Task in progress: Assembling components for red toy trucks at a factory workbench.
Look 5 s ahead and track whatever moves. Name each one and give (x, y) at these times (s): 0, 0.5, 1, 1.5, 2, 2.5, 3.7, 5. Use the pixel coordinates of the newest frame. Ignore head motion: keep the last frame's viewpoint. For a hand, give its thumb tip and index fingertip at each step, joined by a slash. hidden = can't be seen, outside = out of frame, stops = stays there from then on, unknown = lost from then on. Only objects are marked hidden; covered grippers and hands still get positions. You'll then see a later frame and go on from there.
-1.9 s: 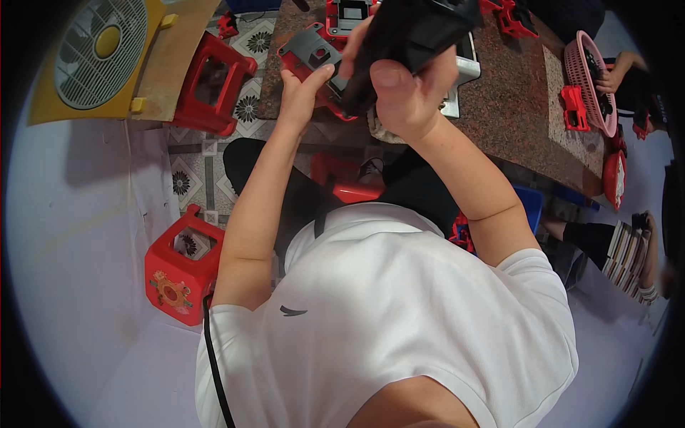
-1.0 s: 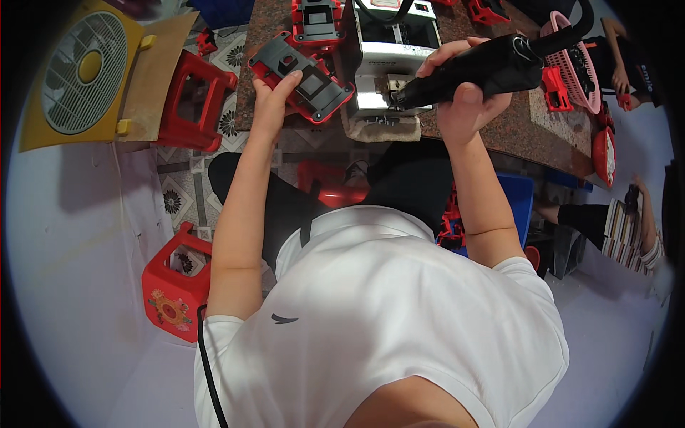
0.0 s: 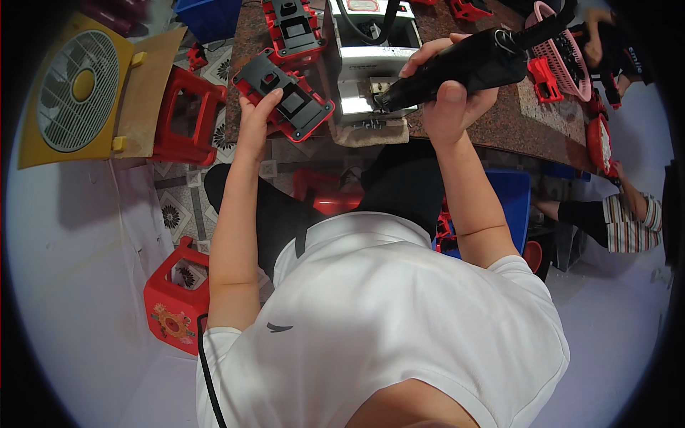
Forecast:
black electric screwdriver: (455, 71) (388, 47) (253, 4) outside (433, 35) (348, 22) (204, 18) hidden
red toy truck body with black base: (283, 94) (281, 93) (289, 96) (292, 95) (287, 95) (286, 93) (288, 91) (524, 76)
left hand: (279, 91)/(265, 82) (277, 89)/(263, 81) (283, 90)/(264, 78) (284, 88)/(265, 75) (281, 91)/(263, 79) (279, 86)/(264, 76) (281, 90)/(266, 77) (550, 79)/(546, 25)
right hand: (450, 88)/(450, 32) outside outside outside (432, 41)/(421, 3) outside outside (383, 129)/(380, 103)

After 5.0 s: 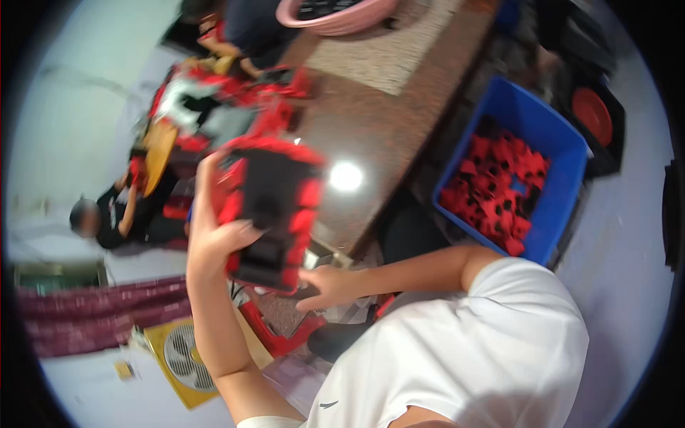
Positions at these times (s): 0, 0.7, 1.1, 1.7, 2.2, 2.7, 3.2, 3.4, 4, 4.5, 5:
black electric screwdriver: hidden (337, 276) (320, 266) (307, 273) (304, 279) (286, 251) (278, 253) (259, 262) (249, 293) (249, 292) (222, 326)
red toy truck body with black base: (270, 219) (399, 83) (393, 109) stops
red toy truck body with black base: (242, 147) (242, 147) (242, 147) (256, 112) (268, 106) (137, 299) (230, 301) (232, 309) (261, 317) (274, 302) (275, 307)
red toy truck body with black base: (264, 111) (264, 111) (264, 111) (275, 93) (286, 78) (105, 279) (237, 276) (242, 281) stops
left hand: (245, 246)/(222, 171) (407, 79)/(369, 62) (331, 87)/(305, 80) (286, 117)/(266, 109) (276, 112)/(259, 101) (161, 305)/(139, 310) (261, 288)/(241, 277) (265, 294)/(239, 290) (253, 308)/(238, 313) (266, 300)/(260, 303) (268, 302)/(259, 302)
right hand: (303, 306)/(298, 284) (327, 291)/(316, 260) (320, 289)/(314, 264) (315, 292)/(309, 269) (309, 296)/(307, 277) (289, 273)/(288, 259) (253, 236)/(250, 225) (242, 270)/(235, 235) (249, 309)/(233, 284) (252, 307)/(238, 285) (208, 335)/(208, 308)

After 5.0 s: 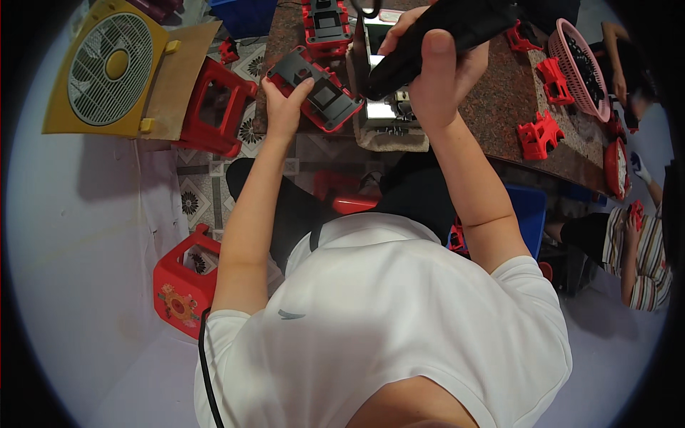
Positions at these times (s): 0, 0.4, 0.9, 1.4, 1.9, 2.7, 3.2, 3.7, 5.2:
black electric screwdriver: (439, 41) (403, 36) (411, 56) (440, 65) (381, 61) (454, 63) (464, 64) (407, 50) (451, 51)
red toy truck body with black base: (315, 89) (311, 90) (310, 90) (313, 93) (300, 94) (308, 96) (318, 91) (318, 100) (314, 90)
left hand: (310, 77)/(287, 66) (312, 79)/(285, 69) (310, 77)/(289, 67) (310, 78)/(289, 68) (314, 78)/(292, 68) (313, 77)/(291, 67) (312, 79)/(292, 68) (322, 85)/(303, 69) (324, 85)/(305, 70)
right hand: (446, 18)/(433, 4) (381, 9)/outside (424, 30)/outside (448, 46)/(441, 19) (371, 52)/(374, 7) (469, 59)/(457, 21) (468, 62)/(469, 32) outside (444, 56)/(443, 18)

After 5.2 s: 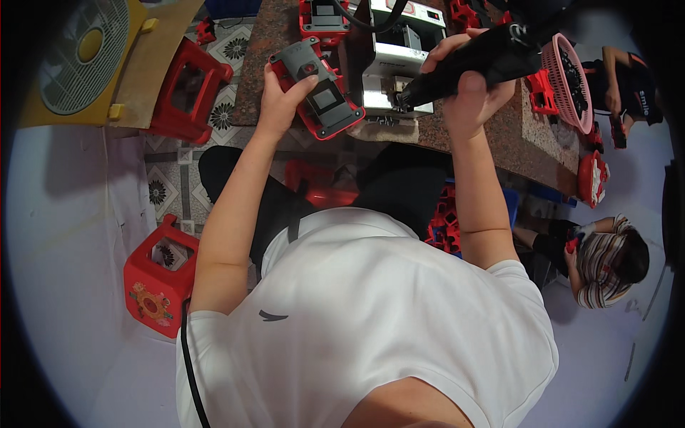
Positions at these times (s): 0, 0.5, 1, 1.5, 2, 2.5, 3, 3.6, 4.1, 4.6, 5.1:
black electric screwdriver: (471, 66) (469, 72) (488, 78) (484, 75) (471, 76) (308, 16) (245, 18) (492, 41) (496, 80) (481, 62) (437, 65)
red toy truck body with black base: (315, 88) (318, 88) (316, 87) (315, 89) (315, 87) (320, 90) (320, 87) (324, 31) stops
red toy truck body with black base: (323, 18) (323, 18) (323, 18) (323, 18) (323, 18) (323, 18) (323, 18) (323, 18) (257, 36) outside (284, 85)
left hand: (314, 77)/(293, 58) (315, 78)/(294, 58) (311, 75)/(293, 55) (311, 77)/(293, 59) (312, 76)/(294, 58) (317, 76)/(295, 56) (321, 76)/(293, 54) (299, 11)/(269, 7) (236, 17)/(271, 8) outside (272, 76)/(268, 65)
right hand: (466, 73)/(466, 30) (483, 65)/(473, 34) (478, 78)/(482, 42) (487, 71)/(479, 39) (469, 73)/(466, 35) outside outside (476, 21)/(483, 10) (463, 80)/(488, 51) (463, 50)/(482, 27) (488, 33)/(464, 4)

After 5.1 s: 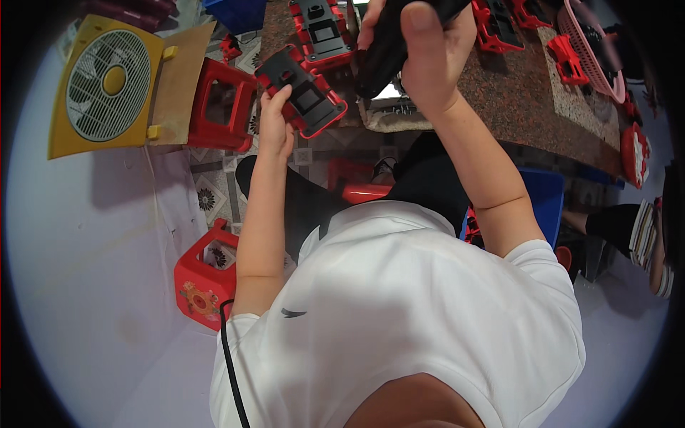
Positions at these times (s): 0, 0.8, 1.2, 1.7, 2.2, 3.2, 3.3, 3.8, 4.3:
black electric screwdriver: (391, 45) (322, 37) (451, 34) (415, 46) (312, 52) (426, 39) (404, 34) (248, 17) (248, 19)
red toy truck body with black base: (301, 91) (304, 90) (307, 86) (307, 78) (302, 79) (306, 79) (302, 81) (312, 79) (314, 77)
left hand: (284, 85)/(280, 75) (294, 84)/(284, 75) (293, 80)/(284, 75) (295, 71)/(285, 70) (299, 71)/(286, 66) (295, 72)/(285, 68) (294, 72)/(284, 68) (303, 73)/(288, 64) (302, 71)/(286, 63)
right hand: outside (282, 60)/outside (463, 13)/outside outside (282, 61)/(291, 13) (428, 5)/outside outside outside outside

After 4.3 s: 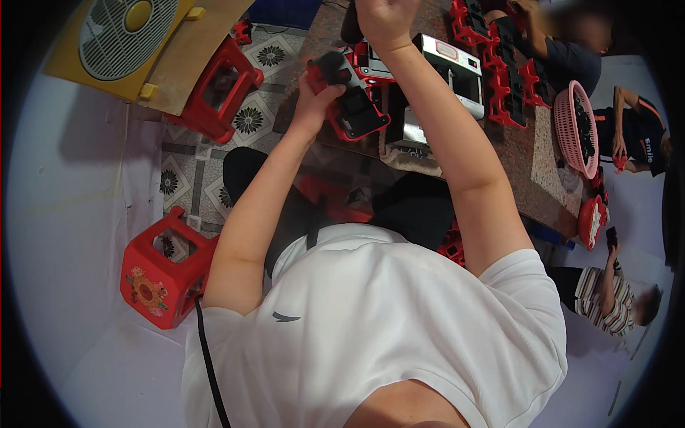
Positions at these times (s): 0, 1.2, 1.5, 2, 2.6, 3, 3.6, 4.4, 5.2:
black electric screwdriver: (353, 21) (395, 45) (321, 26) (296, 19) (276, 20) (326, 2) (548, 112) (504, 132) (513, 157)
right hand: outside outside outside outside outside outside (574, 108)/(564, 71) (492, 145)/(505, 105) (492, 159)/(521, 125)

